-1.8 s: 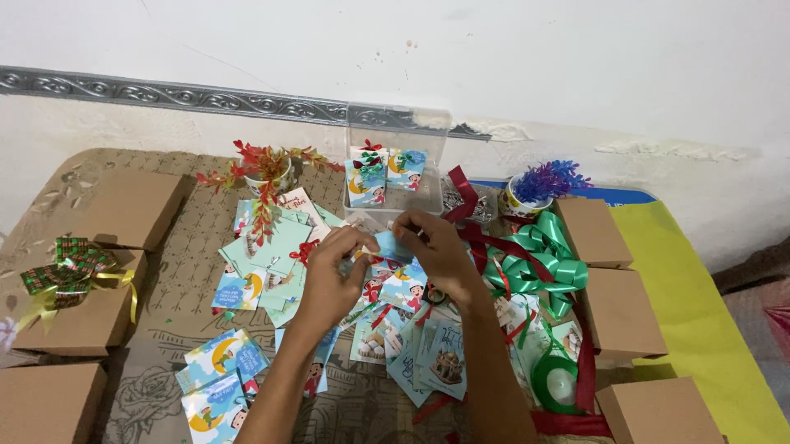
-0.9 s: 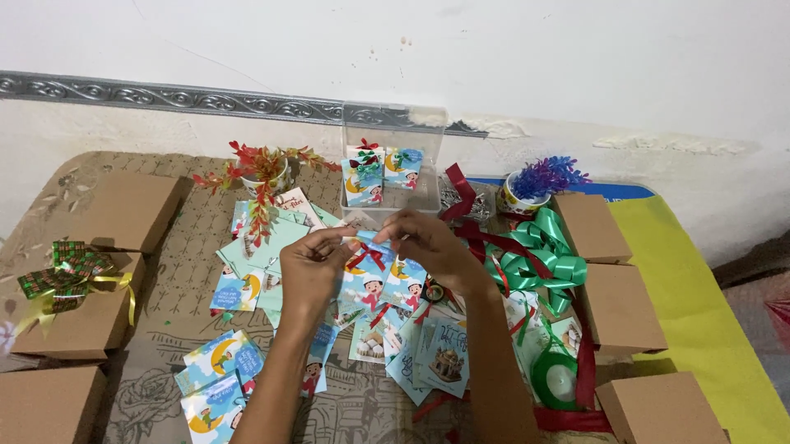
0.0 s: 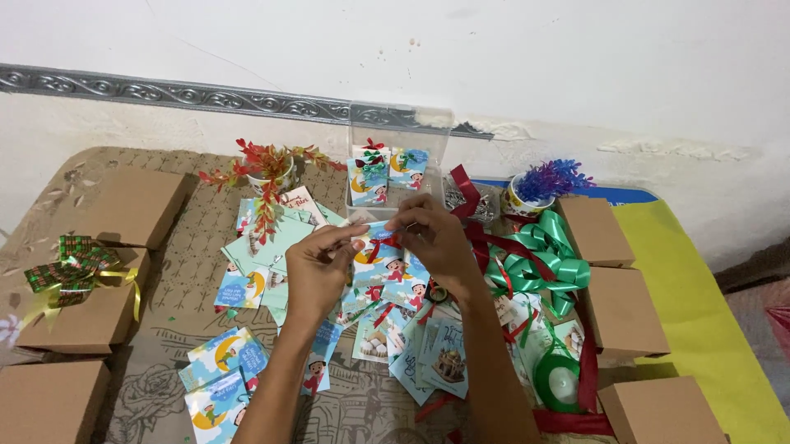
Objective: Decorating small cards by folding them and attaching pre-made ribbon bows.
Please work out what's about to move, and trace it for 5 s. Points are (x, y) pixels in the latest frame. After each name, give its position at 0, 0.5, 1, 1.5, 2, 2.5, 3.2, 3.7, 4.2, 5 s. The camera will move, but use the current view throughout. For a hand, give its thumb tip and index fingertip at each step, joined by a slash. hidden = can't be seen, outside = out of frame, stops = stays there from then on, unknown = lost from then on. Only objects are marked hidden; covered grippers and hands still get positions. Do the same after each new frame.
blue cartoon card with red bow: (378, 257) (375, 251) (372, 249) (375, 260) (372, 262) (381, 257) (416, 175) (409, 173) stops
left hand: (362, 242)/(368, 226) (362, 243)/(366, 236) (353, 243)/(363, 235) (361, 242)/(366, 235) (361, 236)/(366, 231) (361, 243)/(363, 242) (326, 231)/(331, 232) (317, 230)/(323, 229) (321, 232)/(326, 228) (279, 270)/(274, 264)
right hand: (392, 232)/(388, 226) (391, 226)/(384, 226) (391, 229)/(381, 232) (393, 229)/(386, 233) (390, 232)/(383, 234) (398, 225)/(390, 224) (448, 157)/(439, 157) (439, 163)/(438, 160) (443, 162)/(437, 155) (358, 251)/(352, 253)

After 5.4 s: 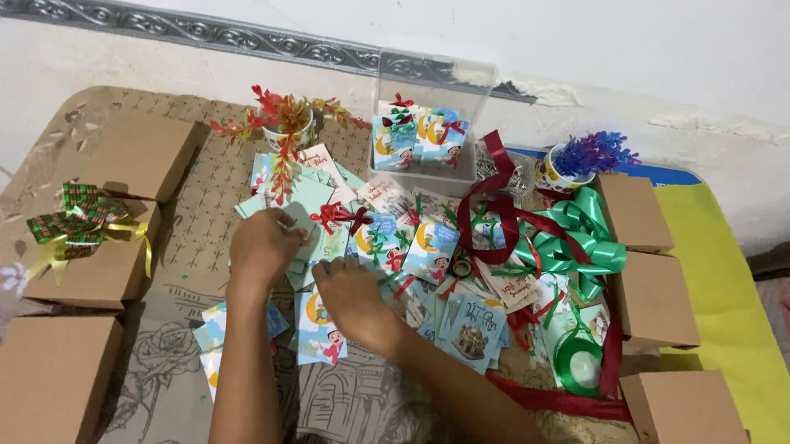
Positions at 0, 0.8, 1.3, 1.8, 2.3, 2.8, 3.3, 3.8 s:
blue cartoon card with moon: (212, 371) (212, 371) (249, 339) (321, 257) (367, 247) (405, 248) (411, 242) (380, 250)
left hand: (300, 233)/(292, 228) (383, 217)/(388, 215) (386, 219)/(392, 215) (311, 209)/(311, 199) (359, 225)/(363, 207) (383, 233)/(386, 203) (380, 226)/(380, 219) (367, 220)/(363, 233)
right hand: (334, 313)/(327, 276) (336, 280)/(338, 280) (321, 272)/(317, 263) (333, 243)/(327, 225) (375, 209)/(378, 200) (408, 199)/(413, 198) (400, 211)/(399, 194) (401, 195)/(399, 221)

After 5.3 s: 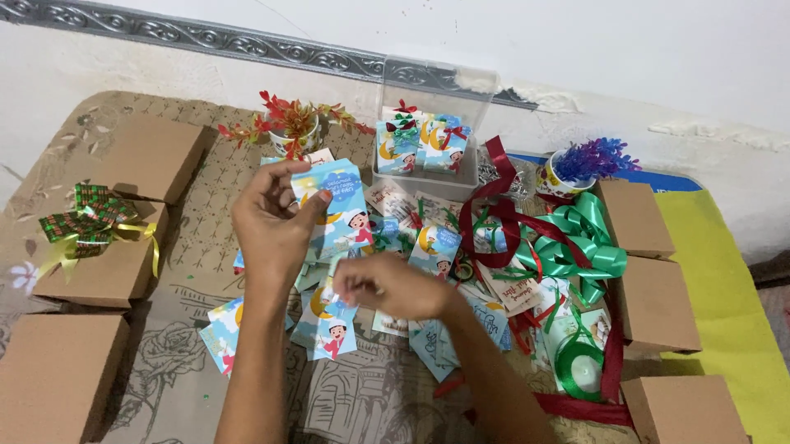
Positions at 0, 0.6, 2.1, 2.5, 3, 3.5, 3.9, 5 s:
blue cartoon card with moon: (333, 207) (396, 206) (409, 203) (405, 203) (407, 205) (374, 221) hidden hidden
left hand: (324, 195)/(307, 170) (402, 220)/(391, 182) (406, 223)/(402, 190) (398, 218)/(396, 187) (402, 218)/(402, 193) (359, 211)/(363, 189) (336, 273)/(330, 269) (356, 226)/(357, 219)
right hand: (351, 295)/(342, 300) (415, 216)/(410, 215) (423, 214)/(422, 210) (416, 217)/(415, 212) (415, 217)/(411, 213) (414, 226)/(410, 221) (440, 217)/(430, 216) (441, 211)/(432, 207)

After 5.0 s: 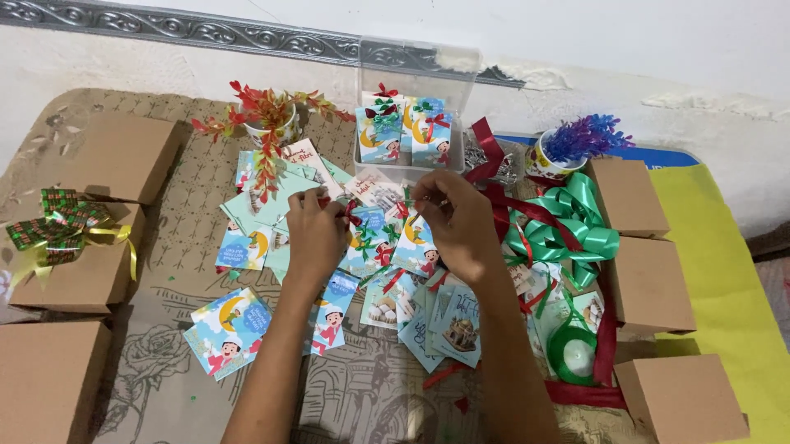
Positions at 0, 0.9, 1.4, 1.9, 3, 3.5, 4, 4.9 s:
small dark red ribbon bow: (349, 215) (358, 191) (361, 194) (368, 198) (371, 204) (367, 202) (363, 204) (394, 210)
left hand: (341, 218)/(342, 211) (358, 200)/(347, 170) (359, 195)/(355, 185) (364, 195)/(360, 188) (375, 208)/(374, 201) (379, 205)/(374, 186) (382, 201)/(379, 185) (388, 214)/(385, 197)
right hand: (423, 199)/(413, 195) (389, 211)/(373, 210) (384, 215)/(370, 209) (396, 205)/(384, 198) (391, 203)/(383, 194) (386, 211)/(383, 193) (385, 213)/(384, 200) (397, 225)/(397, 171)

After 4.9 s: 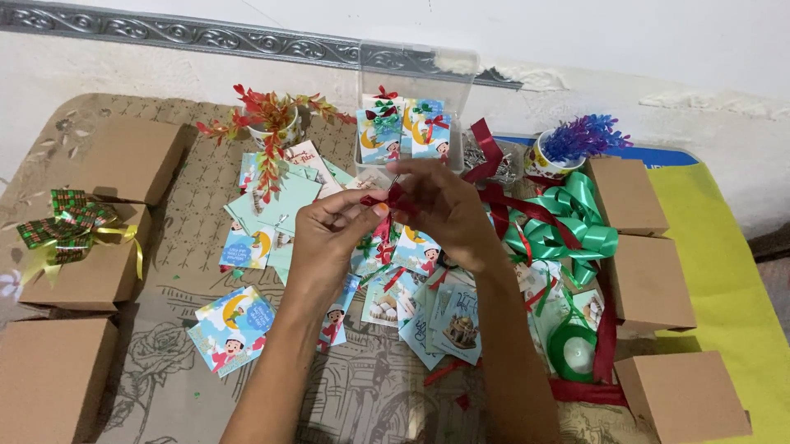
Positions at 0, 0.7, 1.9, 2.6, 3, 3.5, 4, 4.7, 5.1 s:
small dark red ribbon bow: (390, 203) (398, 217) (413, 235) (417, 230) (415, 230) (413, 228) stops
left hand: (387, 211)/(384, 194) (396, 214)/(399, 198) (401, 232)/(419, 233) (399, 223)/(419, 228) (398, 223)/(418, 228) (389, 228)/(415, 227) (393, 229)/(417, 223) (316, 278)/(317, 266) (325, 285)/(327, 270)
right hand: (396, 222)/(395, 169) (404, 200)/(388, 190) (410, 209)/(409, 201) (404, 205)/(400, 208) stops

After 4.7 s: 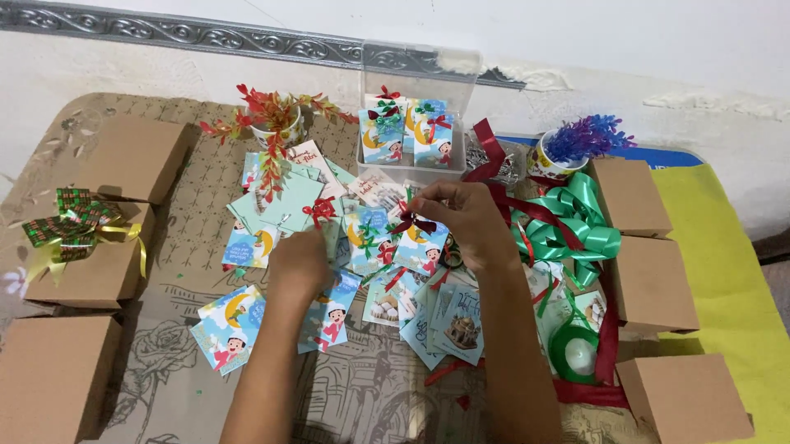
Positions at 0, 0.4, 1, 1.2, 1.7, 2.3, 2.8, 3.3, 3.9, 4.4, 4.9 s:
blue cartoon card with moon: hidden hidden (366, 215) (379, 207) (386, 204) (387, 204) (393, 202) (387, 207) (382, 219) (379, 233) (374, 238)
small dark red ribbon bow: (412, 224) (411, 225) (390, 247) (390, 245) (390, 245) (387, 247) (388, 247) (387, 248) (388, 249) (389, 255) (387, 259)
left hand: (318, 277)/(318, 265) (327, 283)/(328, 268) (345, 228)/(334, 228) (368, 228)/(360, 210) (376, 227)/(386, 196) (376, 223)/(386, 207) (373, 223)/(374, 209) (373, 222)/(379, 208) (378, 231)/(395, 215) (362, 231)/(392, 220) (369, 230)/(383, 226)
right hand: (407, 201)/(408, 203) (404, 202)/(405, 208) (387, 225)/(383, 235) (388, 225)/(383, 238) (391, 221)/(390, 231) (387, 221)/(387, 235) (391, 226)/(386, 238) (390, 224)/(386, 237) (396, 223)/(392, 235) (389, 235)/(392, 238) (378, 237)/(387, 241)

